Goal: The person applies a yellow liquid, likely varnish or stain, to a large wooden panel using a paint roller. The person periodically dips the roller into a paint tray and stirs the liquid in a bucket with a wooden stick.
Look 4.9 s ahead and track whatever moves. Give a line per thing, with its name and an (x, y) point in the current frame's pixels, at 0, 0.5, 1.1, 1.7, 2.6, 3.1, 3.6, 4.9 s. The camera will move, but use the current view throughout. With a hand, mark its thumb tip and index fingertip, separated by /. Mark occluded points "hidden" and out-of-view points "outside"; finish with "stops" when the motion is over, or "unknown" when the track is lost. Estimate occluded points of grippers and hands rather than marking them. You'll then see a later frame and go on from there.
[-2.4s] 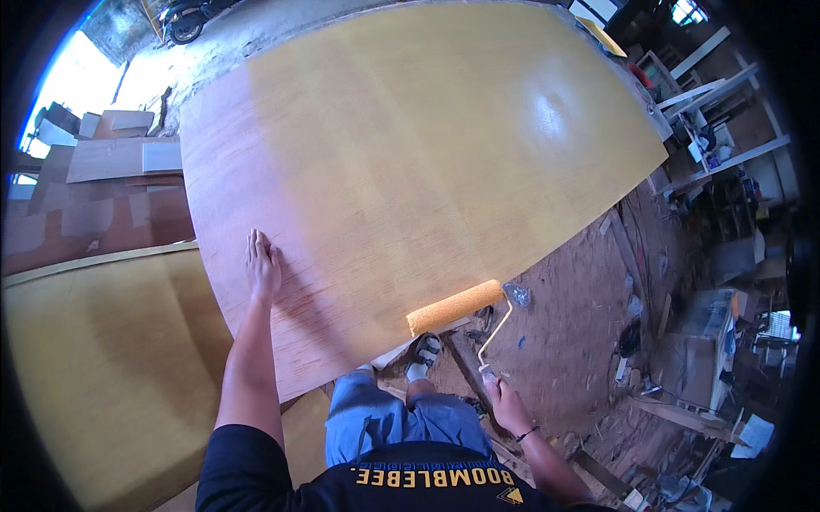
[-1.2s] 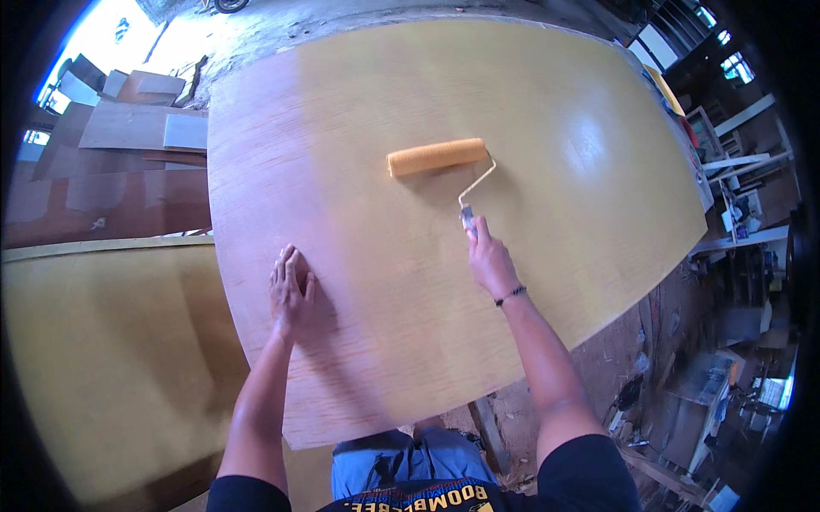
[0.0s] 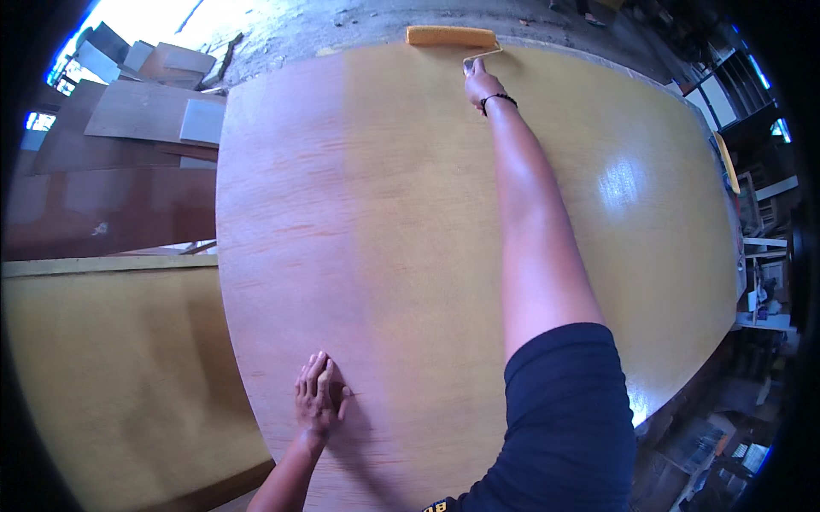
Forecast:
paint roller with yellow sleeve: (451, 37) (470, 67) (525, 342) (512, 475) outside outside (371, 507) (353, 381)
left hand: (344, 390)/(330, 362) (345, 384)/(331, 357) (344, 380)/(331, 358) (360, 443)/(350, 427) (295, 466)/(284, 454) (314, 487)/(307, 472) (297, 482)/(295, 471) (231, 296)/(244, 298)
right hand: (473, 74)/(478, 61) (492, 115)/(500, 106) (531, 431)/(539, 421) outside outside outside outside (370, 477)/(379, 475)

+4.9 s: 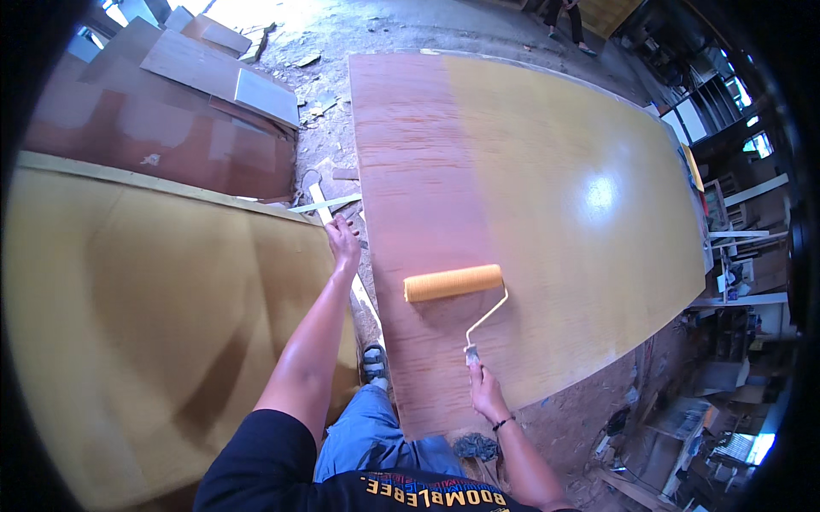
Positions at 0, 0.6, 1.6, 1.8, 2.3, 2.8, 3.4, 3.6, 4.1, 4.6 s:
paint roller with yellow sleeve: (454, 283) (417, 96) (422, 114) (435, 198) (453, 377) (462, 432) (574, 438) (589, 443) (635, 449) (672, 443)
left hand: (340, 216)/(344, 223) (371, 201)/(370, 209) (371, 201)/(371, 207) (354, 208)/(358, 212) (345, 342)/(355, 346) (420, 433)/(414, 427) (539, 490)/(525, 489) (546, 495)/(535, 495) (599, 483)/(592, 489) (644, 470)/(638, 476)
right hand: (473, 368)/(471, 376) (432, 141)/(430, 164) (446, 168)/(443, 188) (462, 273)/(460, 289) (469, 451)/(468, 449) (472, 482)/(464, 486) (523, 499)/(518, 489) (529, 502)/(525, 489) (572, 487)/(569, 480) (617, 475)/(616, 472)

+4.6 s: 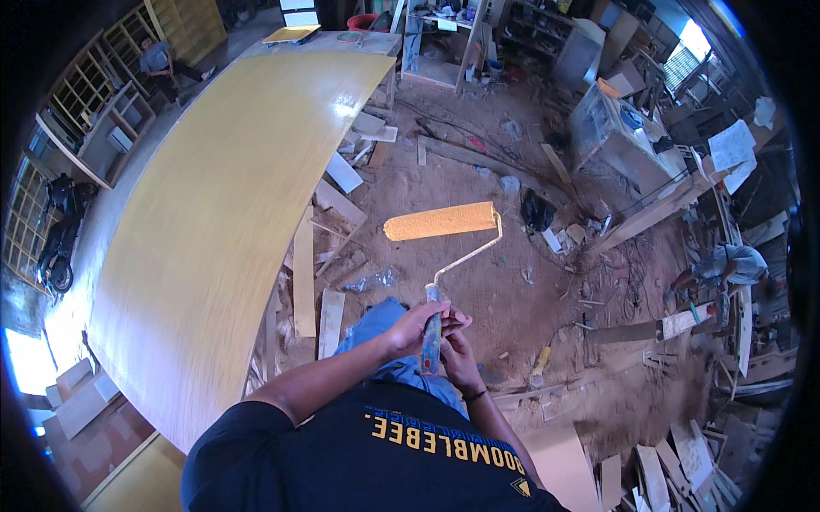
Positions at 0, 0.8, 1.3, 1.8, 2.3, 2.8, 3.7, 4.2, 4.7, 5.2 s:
paint roller with yellow sleeve: (439, 221) (463, 88) (451, 52) (456, 26) (447, 8) (415, 0) outside (344, 9) (309, 20) (285, 19)
left hand: (446, 302)/(453, 316) (465, 118)/(466, 128) (465, 74)/(467, 80) (468, 39)/(471, 44) (454, 14)/(457, 18) (432, 6)/(435, 8) (408, 1)/(413, 2) (376, 5)/(379, 6) (339, 11)/(341, 13) (316, 41)/(316, 45)
right hand: (441, 338)/(436, 337) (466, 160)/(463, 159) (470, 106)/(466, 106) (475, 65)/(475, 66) (461, 38)/(460, 39) (442, 21)/(439, 23) (419, 13)/(416, 14) (383, 10)/(378, 15) (344, 12)/(341, 18) (297, 11)/(297, 15)

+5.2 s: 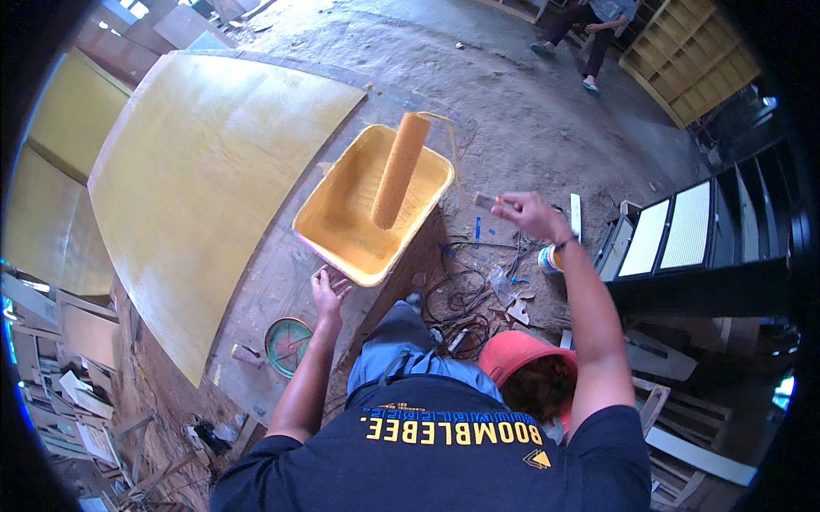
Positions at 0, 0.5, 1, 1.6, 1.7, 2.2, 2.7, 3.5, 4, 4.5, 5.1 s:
paint roller with yellow sleeve: (400, 170) (381, 175) stops
small bucket of yellow paint: (551, 259) (551, 259) (551, 259) (551, 259) (551, 259) (551, 259) (551, 259) (555, 261) (557, 220) (503, 169) (325, 249)
wooden stirring stick: (573, 270) (573, 270) (573, 270) (573, 270) (573, 270) (573, 270) (573, 270) (577, 267) (578, 202) (515, 125) (301, 200)
left hand: (324, 271)/(330, 270) (322, 272)/(326, 272) (319, 273)/(323, 273) (357, 209)/(352, 203) (408, 196)/(405, 189) (487, 234)/(484, 226) (447, 288)/(440, 282) (483, 282)/(477, 276) (543, 228)/(518, 212) (497, 200)/(441, 191) (320, 287)/(283, 291)
right hand: (493, 212)/(504, 212) (448, 139)/(463, 141) (436, 129)/(451, 120) (479, 171)/(481, 171) (492, 207)/(494, 209) (541, 274)/(537, 279) (550, 267)/(543, 272) (553, 273)/(550, 272) (574, 235)/(565, 235) (548, 175)/(531, 175) (373, 232)/(360, 239)

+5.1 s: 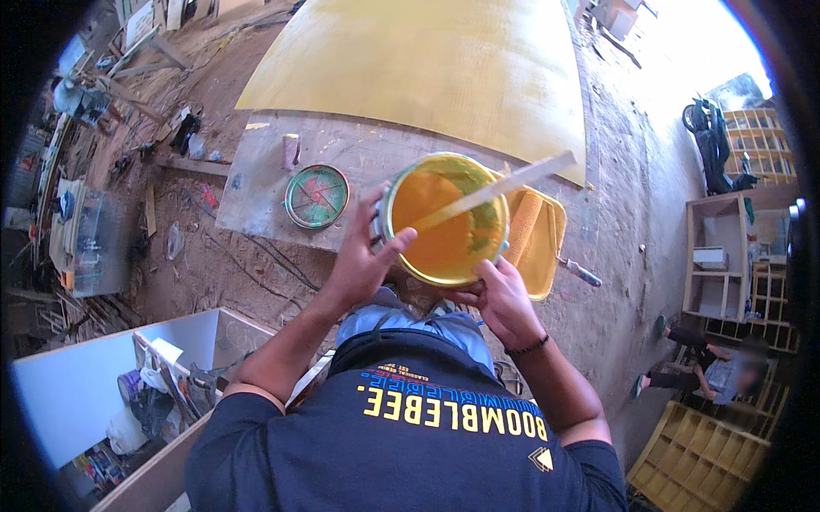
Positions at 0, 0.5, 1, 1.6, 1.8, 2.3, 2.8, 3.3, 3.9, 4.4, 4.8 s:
small bucket of yellow paint: (443, 219) (379, 205) (377, 209) (377, 209) (384, 204) (422, 207) (409, 204) (389, 205) (390, 203) (407, 201) (412, 193)
wooden stirring stick: (493, 191) (412, 181) (415, 190) (418, 190) (425, 186) (464, 179) (453, 174) (442, 172) (439, 170) (459, 165) (472, 164)
left hand: (411, 233)/(388, 189) (340, 216)/(333, 174) (339, 217)/(343, 176) (341, 223)/(334, 223) (341, 210)/(334, 209) (377, 206)/(365, 202) (352, 193)/(348, 205) (323, 198)/(328, 192) (332, 210)/(331, 201) (354, 203)/(335, 190) (367, 198)/(337, 176)
right hand: (476, 262)/(462, 249) (399, 234)/(385, 229) (388, 245)/(382, 235) (440, 199)/(448, 188) (435, 178)/(432, 179) (461, 175)/(451, 172) (439, 174)/(426, 171) (425, 181)/(416, 174) (423, 177)/(418, 172) (440, 171)/(430, 157) (449, 166)/(438, 158)

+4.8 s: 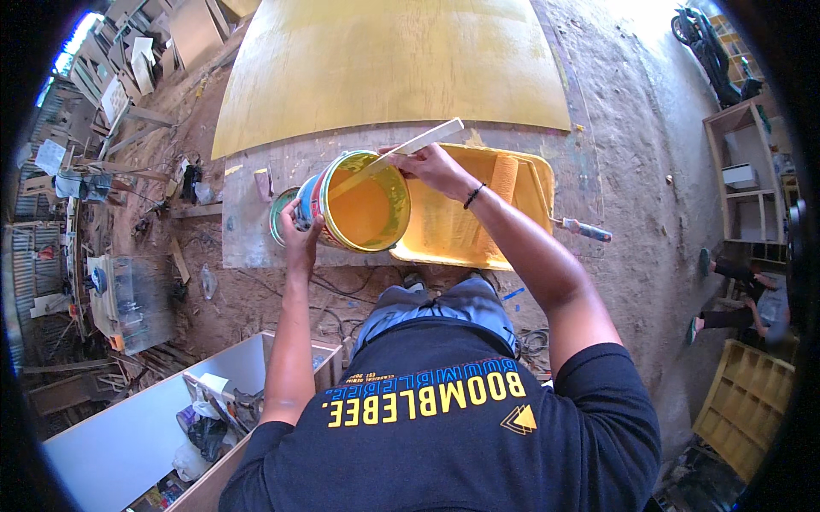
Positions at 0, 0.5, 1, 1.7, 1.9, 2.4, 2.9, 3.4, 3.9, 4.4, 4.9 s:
small bucket of yellow paint: (355, 201) (358, 199) (362, 197) (363, 196) (364, 195) (363, 196) (365, 195) (370, 198) (364, 205) (352, 202) (349, 186)
wooden stirring stick: (397, 155) (411, 155) (418, 155) (423, 154) (424, 153) (426, 154) (428, 154) (419, 154) (406, 157) (395, 163) (375, 164)
left hand: (322, 216)/(299, 200) (329, 214)/(295, 195) (342, 210)/(297, 192) (350, 207)/(292, 190) (350, 206)/(292, 190) unknown
right hand: (391, 159)/(382, 154) (406, 159)/(394, 154) (414, 158)/(399, 153) (419, 157)/(403, 155) (421, 158)/(405, 155) (423, 159)/(406, 155) (423, 157)/(406, 155) (413, 157)/(402, 155) (399, 163)/(393, 155) (384, 171)/(381, 163) (362, 177)/(370, 168)

